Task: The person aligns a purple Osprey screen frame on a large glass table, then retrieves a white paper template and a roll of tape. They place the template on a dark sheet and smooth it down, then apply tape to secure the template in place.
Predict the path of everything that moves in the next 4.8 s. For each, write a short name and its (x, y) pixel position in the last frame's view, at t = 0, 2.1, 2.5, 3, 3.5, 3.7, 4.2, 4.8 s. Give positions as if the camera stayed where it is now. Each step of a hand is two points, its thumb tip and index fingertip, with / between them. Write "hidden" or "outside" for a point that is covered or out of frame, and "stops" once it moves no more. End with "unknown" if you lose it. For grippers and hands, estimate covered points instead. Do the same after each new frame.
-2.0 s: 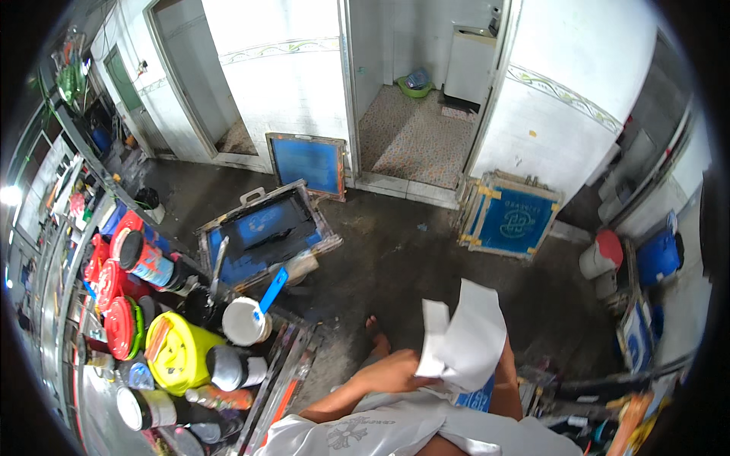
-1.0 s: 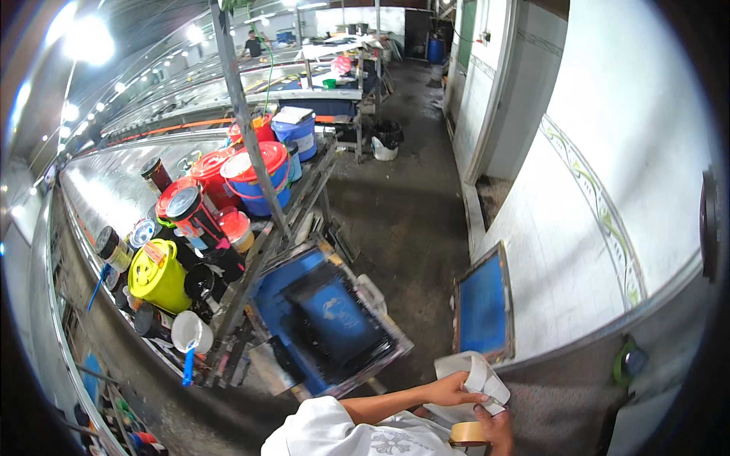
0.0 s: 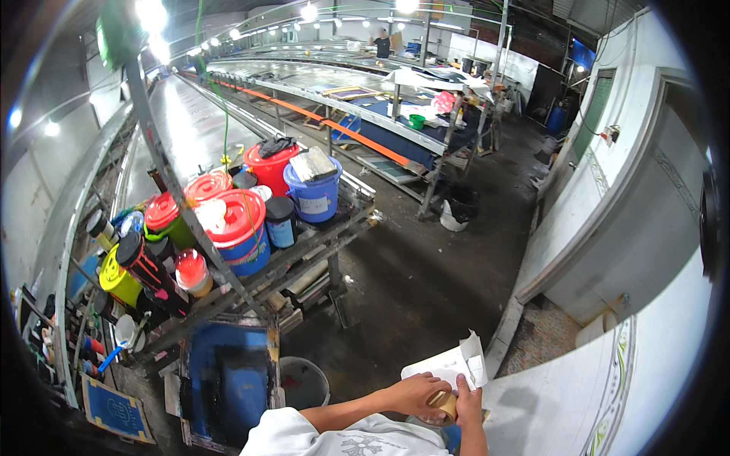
white paper template: (454, 365) (347, 97) (319, 84) (300, 69) (305, 58) (326, 49) (325, 65) (318, 73)
roll of tan tape: (445, 405) (332, 33) (290, 59) (291, 89) (289, 69) (296, 65) stops
left hand: (442, 415)/(450, 390) (338, 39)/(334, 33) (292, 59)/(291, 59) (291, 87)/(291, 89) (290, 69)/(291, 69) (295, 66)/(297, 65) (300, 68)/(301, 68) (294, 72)/(294, 72)
right hand: (458, 376)/(459, 371) (352, 98)/(350, 100) (319, 82)/(316, 84) (301, 69)/(300, 71) (308, 57)/(309, 57) (326, 46)/(329, 46) (319, 65)/(322, 67) (315, 73)/(317, 75)

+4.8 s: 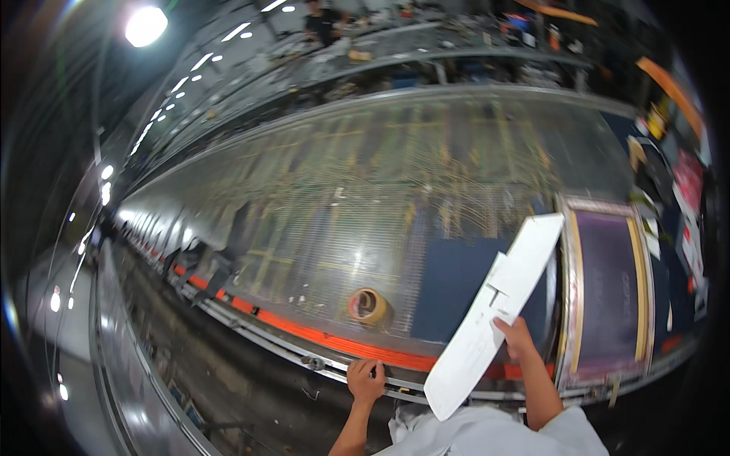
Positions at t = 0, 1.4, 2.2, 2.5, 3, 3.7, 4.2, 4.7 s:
white paper template: (497, 306) (477, 344) (473, 330) (465, 325) (461, 331) (459, 335) (465, 351) (468, 351)
left hand: (378, 362)/(376, 363) (431, 370)/(429, 356) (466, 335)/(463, 336) (452, 331)/(456, 329) (453, 332)/(453, 328) (452, 328)/(453, 326) (464, 345)/(462, 341) (465, 344)/(458, 340)
right hand: (492, 321)/(492, 312) (505, 318)/(498, 314) (488, 313)/(486, 308) (481, 302)/(481, 291) (472, 318)/(471, 307) (474, 320)/(474, 308) (478, 330)/(485, 311) (478, 332)/(481, 315)

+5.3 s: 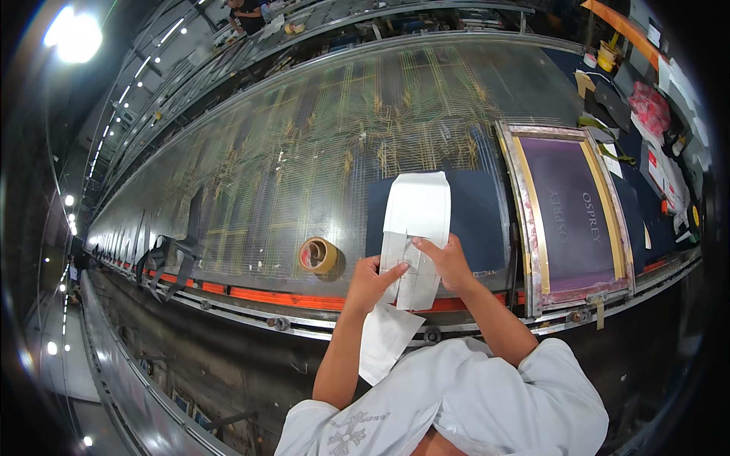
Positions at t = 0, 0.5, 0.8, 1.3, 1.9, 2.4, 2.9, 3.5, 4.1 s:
white paper template: (408, 260) (390, 185) (414, 226) (409, 239) (409, 242) (410, 231) (402, 228) (400, 231) (403, 225)
left hand: (404, 264)/(404, 262) (398, 238)/(394, 238) (440, 240)/(434, 234) (391, 276)/(386, 273) (378, 287)/(375, 288) (410, 261)/(383, 232) (414, 276)/(408, 250) (373, 287)/(357, 273) (424, 270)/(405, 242)
right hand: (415, 240)/(413, 232) (405, 192)/(386, 191) (452, 226)/(428, 232) (448, 230)/(429, 233) (436, 226)/(423, 225) (431, 222)/(421, 222) (429, 222)/(421, 222) (433, 220)/(440, 206) (434, 183)/(446, 175)

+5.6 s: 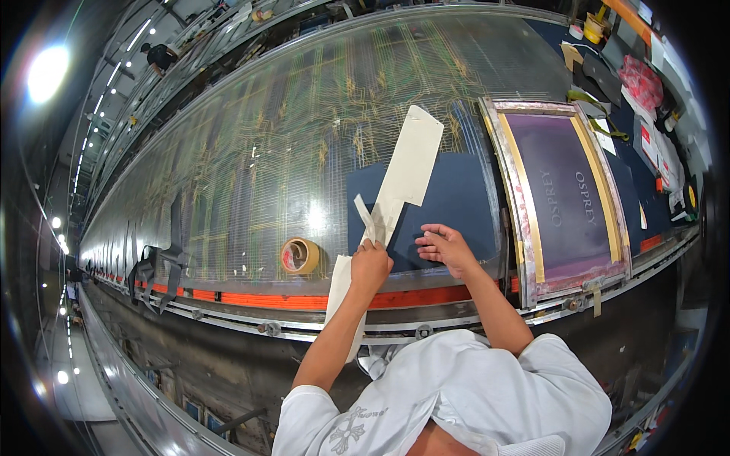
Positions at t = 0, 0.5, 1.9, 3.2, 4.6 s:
white paper template: (381, 221) (359, 240) (396, 207) (403, 206) (404, 197)
left hand: (387, 257)/(375, 249) (341, 252)/(349, 255) (360, 215)/(358, 210) (393, 205)/(398, 190) (399, 200)/(400, 186)
right hand: (427, 232)/(422, 229) (425, 178)/(407, 181) (437, 164)/(448, 157) (414, 213)/(411, 197) (414, 207)/(406, 188)

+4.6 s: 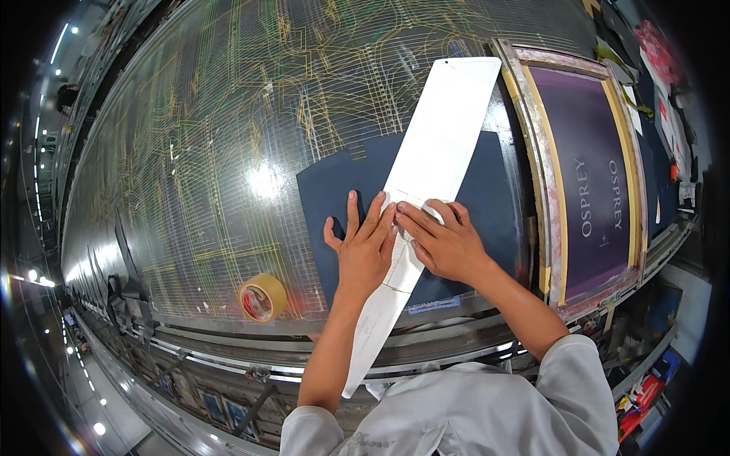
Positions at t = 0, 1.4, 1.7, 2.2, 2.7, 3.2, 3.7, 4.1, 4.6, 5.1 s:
white paper template: (401, 228) (394, 228) (390, 245) (390, 252) (391, 255) (389, 256) (394, 255) stops
left hand: (393, 230)/(393, 207) (381, 211)/(387, 193) (367, 229)/(371, 205) (389, 311)/(375, 289) (386, 314)/(385, 304) (389, 306)/(392, 294) (413, 303)/(406, 290) (406, 295)/(407, 280) (413, 308)/(411, 291) (412, 307)/(410, 288)
right hand: (417, 242)/(404, 216) (414, 238)/(402, 213) (416, 241)/(402, 216) (396, 270)/(402, 224) unknown

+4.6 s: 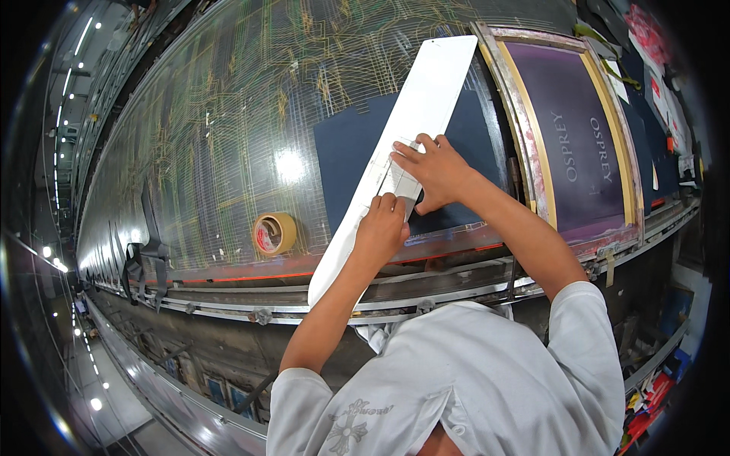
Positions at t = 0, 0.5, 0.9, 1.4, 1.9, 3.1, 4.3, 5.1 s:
left hand: (404, 227)/(400, 206) (404, 229)/(401, 208) (385, 233)/(374, 199) (386, 234)/(372, 196) (389, 236)/(375, 200) (398, 226)/(376, 185) (382, 241)/(386, 213) (380, 240)/(386, 214)
right hand: (424, 206)/(401, 156) (418, 213)/(407, 201) (418, 219)/(408, 211) (412, 221)/(404, 213) (413, 223)/(401, 213) (412, 220)/(399, 208) (410, 215)/(399, 208) (407, 214)/(397, 203)

